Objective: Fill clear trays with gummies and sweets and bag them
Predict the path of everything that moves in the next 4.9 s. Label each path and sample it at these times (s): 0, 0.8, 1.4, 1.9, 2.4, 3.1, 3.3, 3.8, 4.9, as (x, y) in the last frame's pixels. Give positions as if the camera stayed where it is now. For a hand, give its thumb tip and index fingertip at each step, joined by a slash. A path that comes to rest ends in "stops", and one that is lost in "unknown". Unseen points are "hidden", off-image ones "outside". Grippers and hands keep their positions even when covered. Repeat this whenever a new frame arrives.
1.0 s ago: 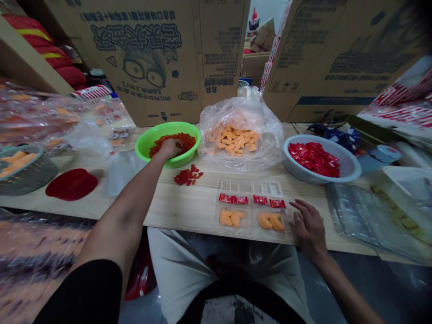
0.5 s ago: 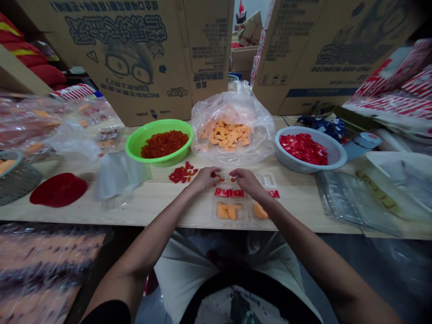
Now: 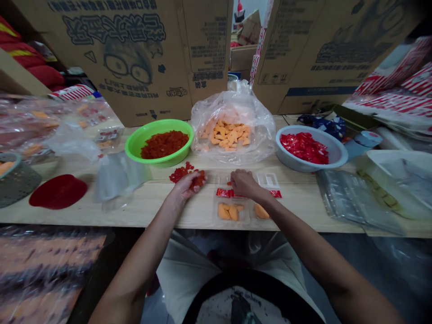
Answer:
handful of red-orange gummies: (198, 182) (210, 176) (223, 179) (232, 180) (232, 178) (228, 181) (227, 180) (238, 182) (233, 178)
left hand: (203, 175)/(203, 174) (211, 178)/(212, 178) (227, 175)/(225, 174) (224, 178)/(228, 178) (224, 177)/(227, 177) (220, 178)/(227, 177) (224, 175)/(227, 175) (234, 175)/(235, 176) (213, 170)/(214, 168)
right hand: (234, 184)/(232, 181) (229, 181)/(228, 179) (243, 176)/(237, 176) (239, 182)/(234, 177) (240, 175)/(235, 172) (231, 182)/(232, 179) (250, 172)/(246, 174) (255, 177)/(249, 177) (264, 173)/(260, 173)

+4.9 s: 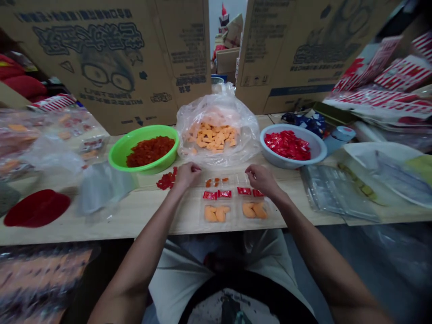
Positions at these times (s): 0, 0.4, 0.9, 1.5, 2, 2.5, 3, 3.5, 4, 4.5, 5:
handful of red-orange gummies: hidden hidden (169, 184) (179, 175) (251, 177) (252, 177) (250, 177) (246, 181) stops
left hand: (200, 174)/(201, 173) (219, 172)/(220, 175) (171, 184)/(171, 186) (182, 181)/(182, 181) (248, 181)/(249, 181) (245, 170)/(245, 168) (240, 177)/(246, 170) (241, 180)/(243, 179) (240, 181)/(242, 184) (240, 171)/(243, 171) (226, 172)/(228, 174)
right hand: (250, 174)/(246, 174) (252, 178)/(245, 176) (230, 187)/(227, 185) (245, 175)/(242, 176) (270, 188)/(265, 186) (271, 184)/(264, 182) (263, 180)/(255, 178) (253, 181)/(247, 177) (254, 181)/(247, 178) (260, 175)/(252, 173) (252, 182)/(245, 177)

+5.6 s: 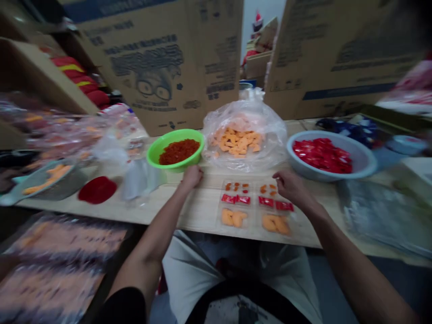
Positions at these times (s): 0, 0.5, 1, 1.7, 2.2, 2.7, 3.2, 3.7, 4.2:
clear compartment tray of sweets: (236, 204) (236, 204) (236, 204) (236, 204) (236, 204) (236, 204) (233, 196) (232, 189) (229, 194)
left hand: (198, 174)/(200, 176) (283, 189)/(287, 190) (284, 175)/(284, 177) (247, 153)/(247, 152) unknown
right hand: (278, 181)/(271, 179) (310, 190)/(300, 188) (301, 187)/(291, 185) (292, 190)/(282, 184) (285, 188)/(281, 184) (286, 186)/(283, 182) (270, 197)/(274, 182) (320, 193)/(325, 178) (374, 213)/(391, 194)

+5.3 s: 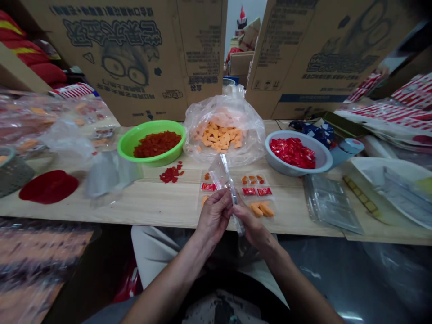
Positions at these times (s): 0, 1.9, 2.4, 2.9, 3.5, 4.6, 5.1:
clear compartment tray of sweets: (211, 191) (206, 189) (196, 188) stops
clear plastic tray lid: (223, 187) (206, 187) (197, 189) stops
clear plastic tray lid: hidden (278, 176) (262, 183) (251, 187) (252, 188) (249, 184) (249, 184)
bunch of clear plastic lids: (229, 191) (280, 177) (264, 185) (255, 191) (256, 192) (252, 187) (252, 187)
left hand: (234, 195)/(232, 192) (225, 195)/(214, 178) (235, 191)/(230, 183) (261, 192)/(254, 190) (257, 192)/(253, 189) (260, 194)/(253, 189) (261, 194)/(257, 193)
right hand: (234, 207)/(224, 186) (279, 181)/(275, 169) (261, 197)/(262, 177) (261, 205)/(246, 196) (258, 205)/(246, 190) (260, 199)/(244, 191) (259, 197)/(249, 201)

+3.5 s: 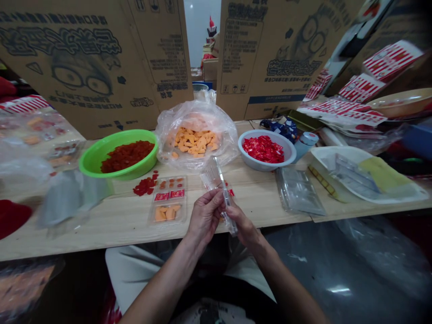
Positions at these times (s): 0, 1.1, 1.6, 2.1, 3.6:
clear plastic tray lid: (221, 191) (218, 187) (218, 188) (219, 180) (202, 194)
bunch of clear plastic lids: (224, 194) (220, 190) (220, 190) (224, 182) (303, 185)
left hand: (224, 195)/(222, 192) (226, 196)/(222, 192) (227, 196)/(226, 196) (231, 200)/(229, 199) (197, 189)/(182, 176)
right hand: (227, 207)/(216, 193) (228, 201)/(215, 195) (227, 199)/(220, 204) (231, 187)/(217, 191) (290, 195)/(304, 178)

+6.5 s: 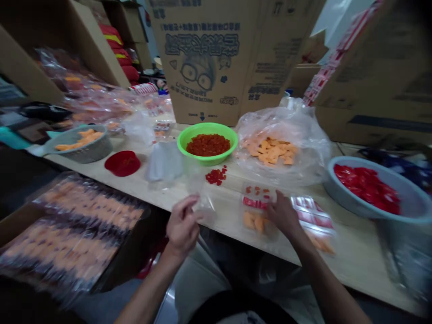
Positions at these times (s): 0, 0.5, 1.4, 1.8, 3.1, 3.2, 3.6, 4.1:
clear compartment tray of sweets: (257, 209) (258, 208) (352, 260) (336, 294) (309, 230) (316, 242) (304, 306) (309, 279)
clear plastic tray lid: (257, 207) (257, 206) (346, 256) (328, 290) (305, 227) (312, 239) (297, 301) (303, 275)
small clear plastic bag: (199, 200) (228, 188) (249, 203) (265, 196) (262, 173) (250, 194) (271, 200) (275, 198)
handful of red-orange gummies: (257, 191) (258, 188) (341, 217) (320, 246) (299, 202) (305, 214) (291, 267) (299, 243)
left hand: (198, 213)/(205, 212) (236, 218)/(248, 216) (244, 216)/(258, 207) (254, 202)/(270, 180) (242, 191)/(263, 172) (242, 214)/(260, 204) (258, 221)/(271, 207) (252, 219)/(279, 209)
right hand: (272, 202)/(277, 191) (267, 201)/(261, 197) (364, 243)/(348, 227) (341, 266)/(306, 233) (321, 215)/(305, 185) (323, 229)/(304, 201) (302, 272)/(280, 258) (303, 245)/(290, 240)

